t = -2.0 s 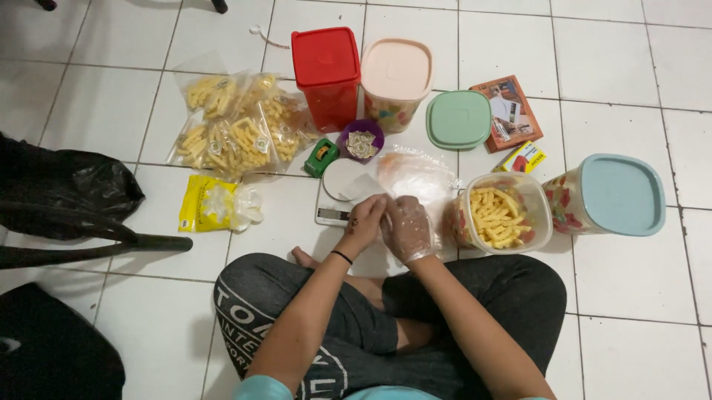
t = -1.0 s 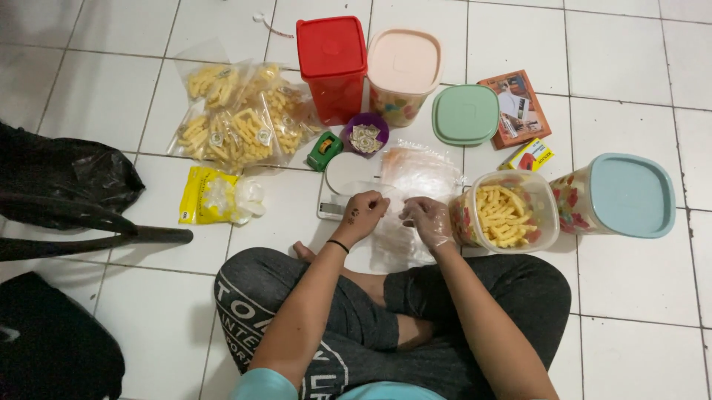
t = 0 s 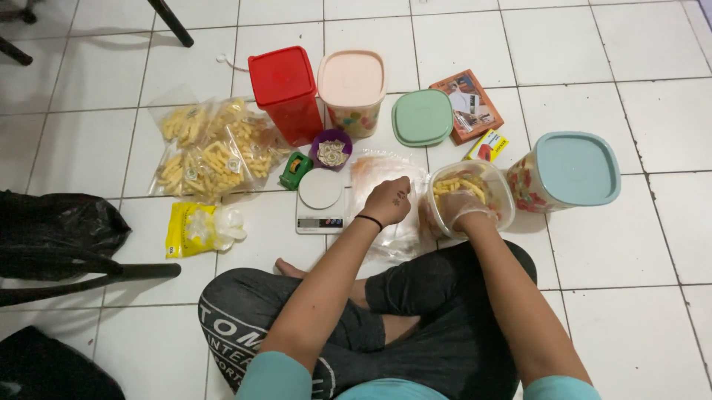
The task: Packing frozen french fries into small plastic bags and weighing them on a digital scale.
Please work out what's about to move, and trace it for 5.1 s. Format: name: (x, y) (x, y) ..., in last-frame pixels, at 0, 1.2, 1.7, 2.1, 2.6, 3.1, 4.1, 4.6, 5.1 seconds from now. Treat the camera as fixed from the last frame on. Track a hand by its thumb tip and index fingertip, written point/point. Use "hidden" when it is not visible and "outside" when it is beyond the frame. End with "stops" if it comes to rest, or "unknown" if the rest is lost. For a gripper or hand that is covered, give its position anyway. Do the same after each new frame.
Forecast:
small clear plastic bag: (409, 209) (431, 204) (441, 203) (439, 205) (425, 205) (400, 206) (401, 211) (402, 212) (408, 212)
portion of french fries: hidden hidden (487, 181) (458, 186) (432, 192) (399, 193) (395, 206) (398, 210) (401, 213)
left hand: (402, 200)/(406, 194) (428, 189)/(439, 182) (433, 190)/(444, 178) (429, 183)/(436, 177) (419, 176)/(425, 174) (388, 178)/(396, 174) (387, 187)/(393, 187) (388, 185)/(393, 184) (395, 184)/(402, 182)
right hand: (438, 221)/(443, 204) (431, 217)/(436, 214) (479, 192)/(477, 170) (466, 203)/(461, 185) (442, 213)/(431, 198) (410, 201)/(394, 169) (432, 205)/(436, 193) (432, 203)/(437, 194) (459, 179)/(452, 167)

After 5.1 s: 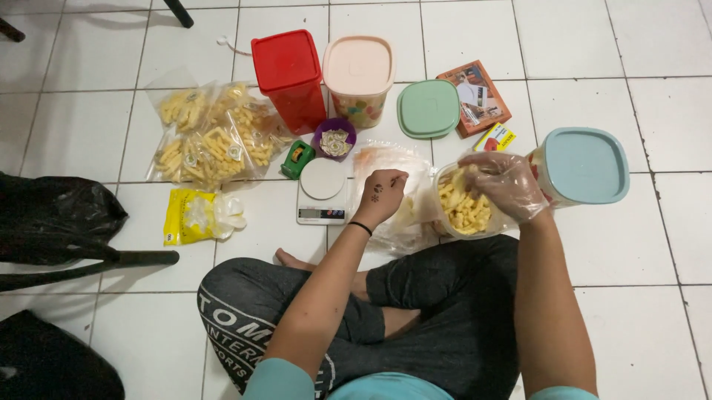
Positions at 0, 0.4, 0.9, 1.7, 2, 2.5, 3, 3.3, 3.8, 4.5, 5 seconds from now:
small clear plastic bag: (412, 207) (407, 208) (404, 207) (406, 206) (405, 207) (394, 200) (370, 193) (356, 193) (364, 185) (357, 187) (366, 186)
portion of french fries: (405, 208) (407, 204) (398, 207) (398, 209) (404, 205) (391, 200) (374, 210) (359, 208) (361, 192) (349, 188) (356, 190)
left hand: (400, 178)/(407, 176) (401, 179)/(408, 176) (401, 180)/(407, 178) (399, 181)/(406, 182) (399, 180)/(405, 182) (381, 172)/(389, 169) (360, 219)/(352, 165) (363, 213)/(366, 188) (332, 178)/(343, 176) (346, 186)/(342, 174) (354, 195)/(350, 178)
right hand: (467, 175)/(460, 162) (420, 198)/(413, 173) (441, 211)/(439, 181) (479, 182)/(467, 169) (434, 203)/(423, 195) (413, 186)/(421, 154) (380, 178)/(375, 151) (377, 155)/(377, 151) (382, 174)/(384, 170) (389, 163)/(391, 161) (386, 184)/(381, 168)

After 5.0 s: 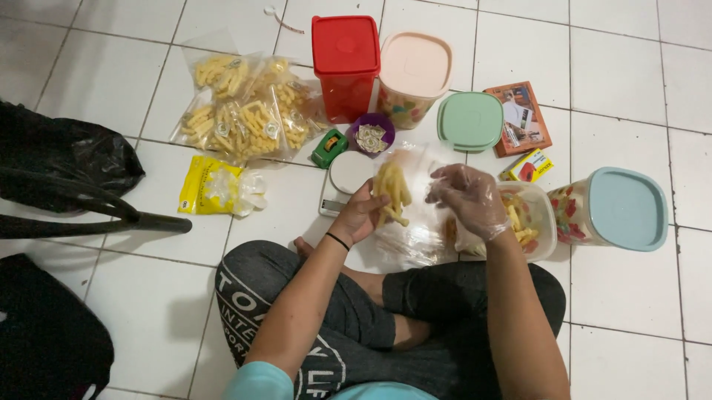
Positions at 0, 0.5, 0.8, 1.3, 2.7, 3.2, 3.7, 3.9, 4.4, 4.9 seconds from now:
small clear plastic bag: (403, 189) (411, 181) (412, 184) (403, 181) (398, 187) (399, 192) (394, 189) (405, 188) (397, 216) (392, 196)
portion of french fries: (392, 191) (393, 185) (397, 185) (388, 180) (393, 185) (394, 192) (389, 189) (403, 190) (395, 225) (390, 206)
left hand: (390, 196)/(387, 178) (392, 206)/(384, 169) (391, 210)/(385, 171) (389, 207)/(385, 177) (399, 208)/(394, 181) (384, 199)/(382, 183) (393, 205)/(366, 170) (387, 193)/(362, 166) (387, 188)/(392, 194) (385, 181)/(391, 184)
right hand: (435, 194)/(433, 176) (453, 180)/(458, 171) (448, 190)/(445, 188) (447, 184)/(441, 174) (405, 210)/(409, 210) (428, 206)/(412, 197) (423, 202)/(408, 194) (435, 190)/(421, 193) (458, 141)/(450, 140) (407, 198)/(410, 192)

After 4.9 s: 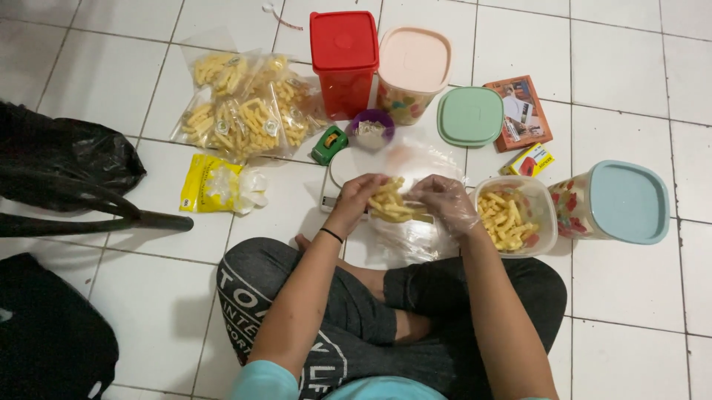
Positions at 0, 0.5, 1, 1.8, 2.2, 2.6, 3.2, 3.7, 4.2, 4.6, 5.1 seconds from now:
small clear plastic bag: (392, 191) (394, 200) (395, 201) (389, 188) (367, 166) (356, 159) (359, 161) (359, 161) (362, 160) (358, 149) (337, 156)
portion of french fries: (389, 201) (393, 208) (396, 211) (388, 207) (369, 182) (354, 170) (356, 167) (356, 166) (358, 167) (352, 159) (326, 167)
left hand: (384, 176)/(390, 179) (383, 179)/(389, 183) (389, 182)/(393, 188) (374, 172)/(378, 174) (330, 171)/(320, 166) (333, 164)/(329, 161) (335, 163)/(334, 160) (337, 162)/(336, 160) (340, 164)/(337, 162) (335, 154)/(328, 168) (328, 153)/(324, 148)
right hand: (406, 193)/(409, 187) (401, 215)/(397, 186) (398, 203)/(410, 176) (408, 184)/(410, 179) (390, 160)/(392, 159) (378, 152)/(387, 151) (386, 158)/(398, 156) (384, 157)/(394, 155) (382, 156)/(393, 152) (371, 149)/(373, 145) (369, 175)/(366, 149)

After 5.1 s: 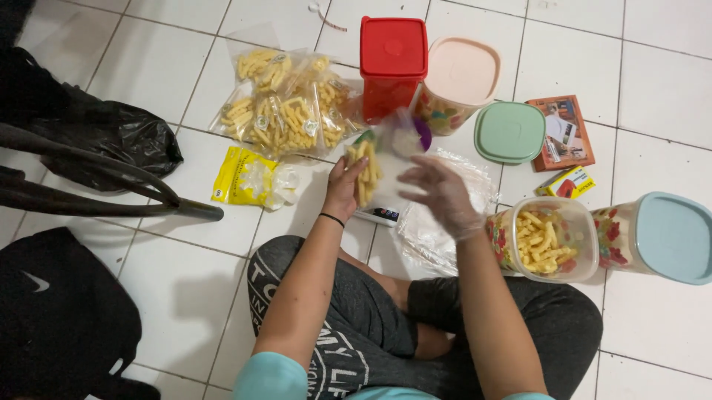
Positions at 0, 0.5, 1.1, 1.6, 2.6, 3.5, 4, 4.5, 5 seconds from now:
small clear plastic bag: (376, 161) (407, 209) (413, 230) (424, 228) (401, 160) (376, 144) (381, 143) (386, 161) (388, 171)
portion of french fries: (364, 171) hidden hidden (420, 228) (384, 165) (362, 147) (367, 148) (375, 165) (385, 174)
left hand: (368, 158)/(363, 152) (411, 183)/(404, 206) (413, 206)/(403, 218) (416, 206)/(412, 223) (369, 143)/(387, 149) (335, 127)/(358, 128) (341, 128)/(361, 131) (363, 140)/(373, 145) (387, 147)/(388, 159)
right hand: (412, 184)/(410, 157) (402, 211)/(407, 209) (410, 226)/(416, 216) (438, 222)/(440, 216) (455, 144)/(451, 143) (402, 141)/(416, 143) (463, 107)/(466, 116) (412, 151)/(413, 147) (388, 168)/(393, 163)

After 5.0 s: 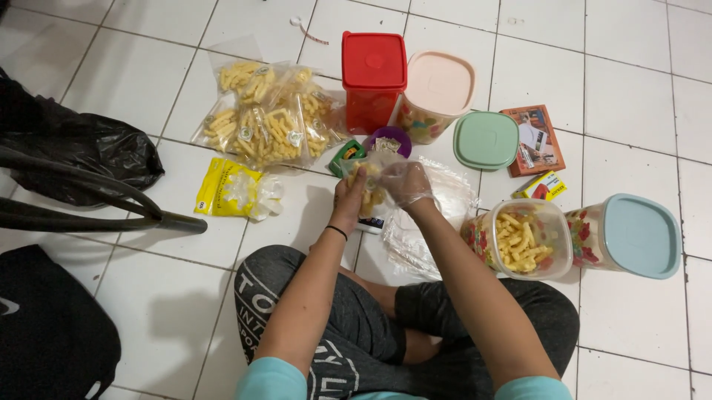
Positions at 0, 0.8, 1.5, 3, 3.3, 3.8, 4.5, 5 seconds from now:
small clear plastic bag: (372, 183) (375, 187) (389, 210) (418, 225) stops
portion of french fries: (369, 187) (369, 196) (391, 222) (413, 234) (413, 234) (412, 228) (410, 234) (411, 227)
left hand: (370, 161)/(371, 172) (365, 166)/(377, 180) (381, 177)/(413, 207) (400, 204)/(409, 202) (398, 207)/(407, 206) (399, 209)/(406, 195) (395, 206)/(403, 203) (397, 210)/(405, 202)
right hand: (372, 180)/(376, 176) (385, 176)/(383, 172) (406, 178)/(401, 174) (443, 211)/(441, 205) (448, 216)/(443, 209) (440, 219)/(443, 204) (446, 220)/(442, 209) (439, 221)/(441, 213)

